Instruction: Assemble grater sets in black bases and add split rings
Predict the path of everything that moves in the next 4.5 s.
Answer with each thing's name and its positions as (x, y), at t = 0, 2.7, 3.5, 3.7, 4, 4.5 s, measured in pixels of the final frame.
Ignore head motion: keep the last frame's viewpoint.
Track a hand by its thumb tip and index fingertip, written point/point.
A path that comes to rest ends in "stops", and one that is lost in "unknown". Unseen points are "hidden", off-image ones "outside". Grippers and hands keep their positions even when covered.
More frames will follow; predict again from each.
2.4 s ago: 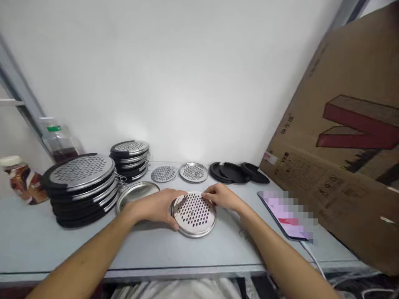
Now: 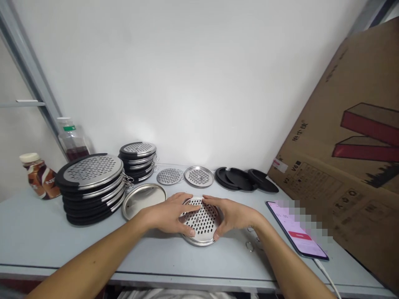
round perforated steel grater set: (201, 221) (201, 206) (191, 208) (190, 208) (193, 203) (196, 206)
round black plastic base: (263, 180) (246, 174) (234, 214) (228, 207) (214, 209) (212, 205)
left hand: (193, 238)/(200, 208) (201, 218)/(205, 205) (185, 232)/(193, 198) (183, 237)/(193, 197) (186, 231)/(194, 194) (195, 224)/(199, 198)
right hand: (218, 239)/(201, 199) (252, 170)/(255, 173) (256, 203)/(247, 206) (247, 195)/(235, 196) (230, 202)/(216, 199) (224, 222)/(217, 190)

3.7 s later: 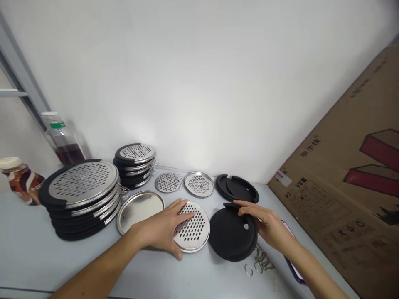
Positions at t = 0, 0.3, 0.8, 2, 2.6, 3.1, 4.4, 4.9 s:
round perforated steel grater set: (191, 227) (194, 222) (197, 226) (198, 228) (199, 216) hidden hidden hidden
round black plastic base: (233, 233) (216, 231) (215, 230) (205, 234) (206, 223) (207, 222) (200, 239) (198, 239)
left hand: (182, 262)/(194, 213) (186, 257)/(196, 211) (196, 248)/(201, 216) (185, 261)/(199, 215) (194, 222)/(192, 190) (189, 211)/(190, 194) (208, 215)/(212, 217) (238, 241)/(238, 232)
right hand: (251, 216)/(239, 217) (232, 219)/(217, 215) (226, 246)/(219, 207) (216, 266)/(202, 209) (207, 242)/(200, 207) (214, 209)/(207, 203) (269, 244)/(259, 239) (265, 246)/(253, 236)

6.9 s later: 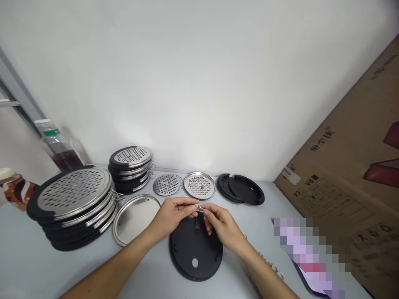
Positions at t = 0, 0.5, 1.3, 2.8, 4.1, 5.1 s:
right hand: (204, 209)/(198, 212) (200, 215)/(196, 214) (201, 213)/(200, 212) (199, 218)/(195, 221) (202, 214)/(203, 225) (207, 213)/(200, 210)

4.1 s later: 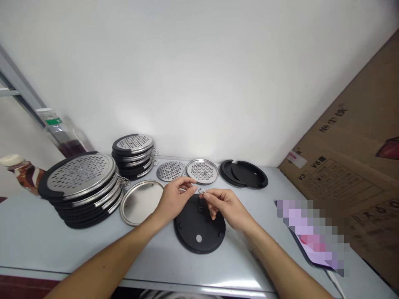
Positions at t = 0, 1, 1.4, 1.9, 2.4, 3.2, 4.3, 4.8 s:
small metal split ring: (198, 190) (200, 192) (200, 193) (199, 194) (198, 197) (197, 198) (202, 198) (202, 195)
left hand: (195, 186)/(197, 184) (197, 192)/(200, 191) (196, 193)/(201, 193) (194, 196)/(198, 197) (193, 198)/(198, 198) (193, 199)/(200, 199) (196, 200)/(204, 200) (196, 196)/(205, 191)
right hand: (205, 194)/(205, 204) (210, 194)/(202, 192) (210, 196)/(203, 193) (207, 199)/(198, 197) (208, 201)/(199, 199) (207, 202)/(197, 198) (208, 202)/(201, 203) (211, 199)/(205, 192)

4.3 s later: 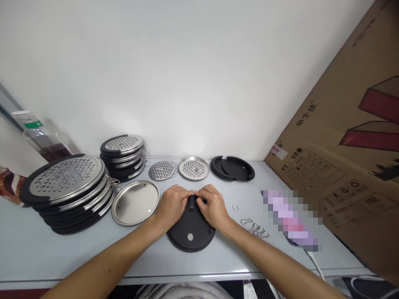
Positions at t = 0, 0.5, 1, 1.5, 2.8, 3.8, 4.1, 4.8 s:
round perforated steel grater set: hidden hidden hidden (198, 208) (125, 138) (122, 137) stops
round black plastic base: (191, 223) (191, 223) (193, 224) (194, 197) (116, 138) stops
left hand: (188, 196)/(195, 196) (188, 192)/(196, 187) (205, 275)/(202, 216) (188, 208)/(187, 201) (106, 131)/(100, 130) (151, 205)/(149, 211) (150, 210)/(155, 208) (152, 208)/(158, 211)
right hand: (200, 197)/(193, 198) (202, 194)/(197, 188) (205, 195)/(200, 195) (211, 200)/(214, 201) (203, 197)/(200, 195) (206, 193)/(203, 192) (206, 193)/(202, 193) (210, 190)/(206, 188)

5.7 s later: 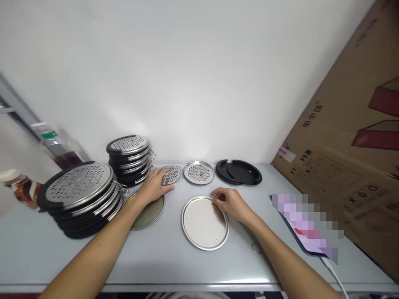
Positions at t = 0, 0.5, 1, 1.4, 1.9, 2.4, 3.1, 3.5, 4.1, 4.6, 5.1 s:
shiny round steel tray: (205, 223) (204, 223) (204, 224) (204, 223) (204, 224) (205, 226) (207, 225) (207, 226) (207, 227) (200, 229) (200, 229)
flat perforated steel disc: (170, 174) (168, 175) (168, 175) (169, 176) (169, 177) (193, 199) (207, 225) (206, 227) (206, 228) (201, 228) (201, 228)
left hand: (173, 184)/(169, 169) (172, 184)/(166, 174) (171, 183)/(168, 176) (172, 185)/(169, 179) (172, 182)/(169, 179) (193, 210)/(193, 202) (205, 248)/(205, 230) (202, 250)/(208, 229) (204, 251)/(207, 233) (185, 236)/(188, 202) (184, 249)/(195, 209)
right hand: (216, 199)/(211, 196) (213, 199)/(210, 198) (213, 199)/(210, 198) (213, 199)/(211, 199) (213, 199)/(210, 199) (216, 194)/(212, 192) (214, 198)/(210, 196) (214, 200)/(209, 196) (213, 200)/(208, 198) (210, 184)/(205, 185) (204, 185)/(203, 187)

